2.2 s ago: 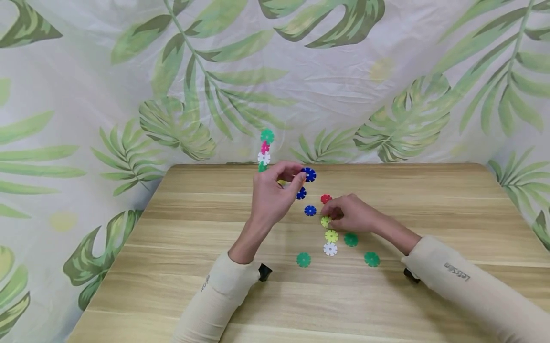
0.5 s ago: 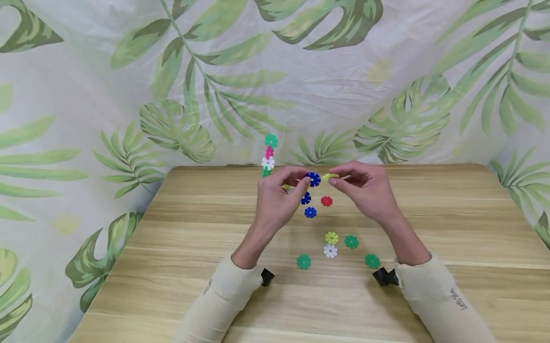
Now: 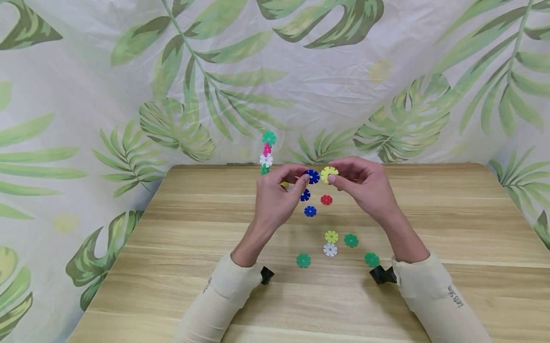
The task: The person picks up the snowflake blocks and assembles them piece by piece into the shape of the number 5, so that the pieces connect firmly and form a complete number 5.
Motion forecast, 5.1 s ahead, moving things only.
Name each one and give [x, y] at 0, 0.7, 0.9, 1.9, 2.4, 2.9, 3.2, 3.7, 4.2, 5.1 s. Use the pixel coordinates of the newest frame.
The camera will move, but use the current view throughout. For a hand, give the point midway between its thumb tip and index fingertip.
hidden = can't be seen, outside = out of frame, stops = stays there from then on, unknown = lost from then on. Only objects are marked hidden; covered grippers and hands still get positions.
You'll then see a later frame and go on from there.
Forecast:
multicolored chain of snowflake blocks: [288, 185] [290, 185] [291, 185] [290, 186] [291, 188] [289, 187] [289, 188] [311, 195] [313, 200] [315, 204]
left hand: [299, 174] [301, 175] [302, 175] [301, 176] [301, 176] [299, 175] [300, 176] [303, 176] [304, 178] [307, 182]

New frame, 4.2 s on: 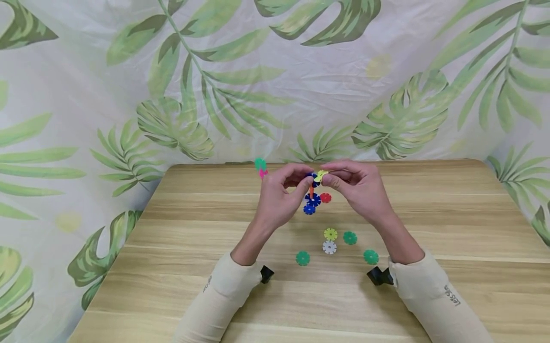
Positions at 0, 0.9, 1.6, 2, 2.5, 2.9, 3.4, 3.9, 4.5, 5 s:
multicolored chain of snowflake blocks: [311, 198] [314, 203] [313, 202] [314, 202] [315, 202] [316, 202] [320, 204] [322, 205] [319, 208] [316, 206]
green snowflake block: [350, 238] [350, 238] [350, 238] [350, 238] [349, 237] [350, 230] [347, 190] [344, 179] [338, 171] [338, 172]
right hand: [312, 174] [314, 175] [330, 202] [333, 219] [334, 236] [336, 226] [335, 189] [333, 176] [328, 168] [328, 168]

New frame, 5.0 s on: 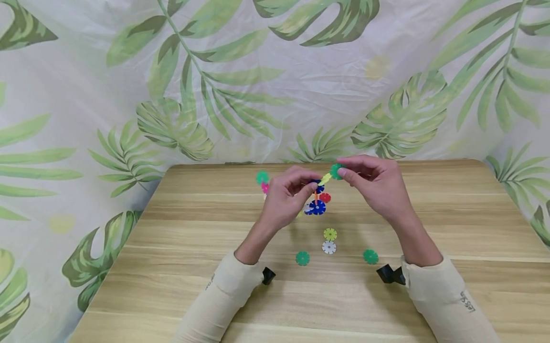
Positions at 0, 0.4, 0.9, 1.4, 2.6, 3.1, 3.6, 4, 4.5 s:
yellow snowflake block: [325, 179] [326, 180] [327, 182] [325, 184] [323, 188] [320, 190] [318, 190] [313, 190] [311, 187]
green snowflake block: [337, 171] [338, 171] [334, 174] [331, 175] [326, 178] [324, 178] [322, 179] [320, 179] [318, 177]
right hand: [328, 168] [329, 168] [326, 172] [323, 172] [318, 175] [316, 176] [315, 176] [326, 179] [346, 214]

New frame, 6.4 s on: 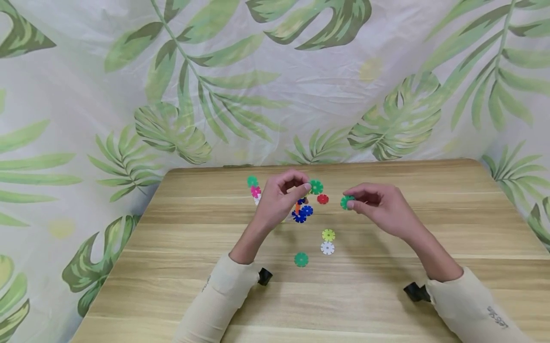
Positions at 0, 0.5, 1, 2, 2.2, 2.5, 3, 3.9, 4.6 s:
green snowflake block: [347, 202] [340, 186] [333, 180] [330, 179] [330, 179] [328, 179] [327, 177] [326, 181] [321, 183]
right hand: [335, 201] [328, 183] [322, 177] [319, 176] [319, 176] [317, 178] [316, 178] [316, 184] [315, 186]

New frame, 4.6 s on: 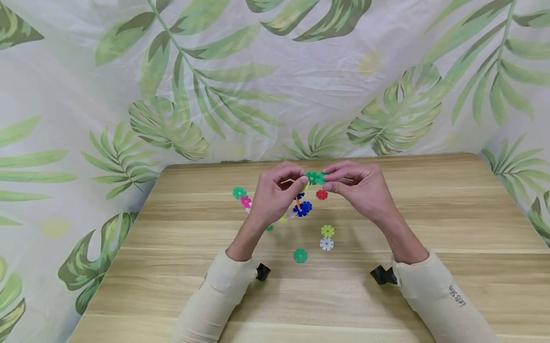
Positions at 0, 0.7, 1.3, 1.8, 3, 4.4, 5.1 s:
green snowflake block: [312, 178] [310, 178] [311, 178] [309, 178] [300, 187] [288, 186] [289, 186]
green snowflake block: [320, 178] [322, 180] [320, 178] [321, 177] [312, 183] [300, 181] [300, 181]
right hand: [314, 182] [313, 183] [314, 180] [314, 176] [309, 186] [315, 228] [318, 224]

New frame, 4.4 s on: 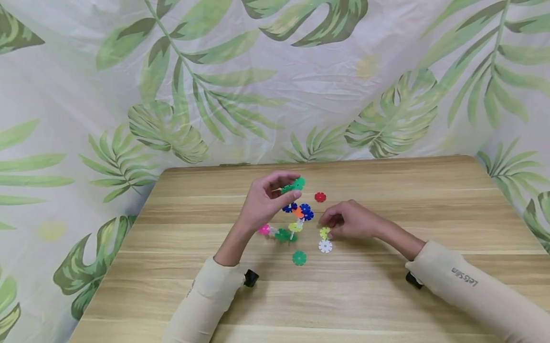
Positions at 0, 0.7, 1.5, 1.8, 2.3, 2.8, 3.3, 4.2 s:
yellow snowflake block: [325, 232] [329, 231] [326, 181] [321, 177] [316, 176] [309, 177] [306, 176] [299, 177]
right hand: [314, 230] [317, 226] [318, 179] [313, 176] [307, 174] [302, 174] [300, 173] [295, 176]

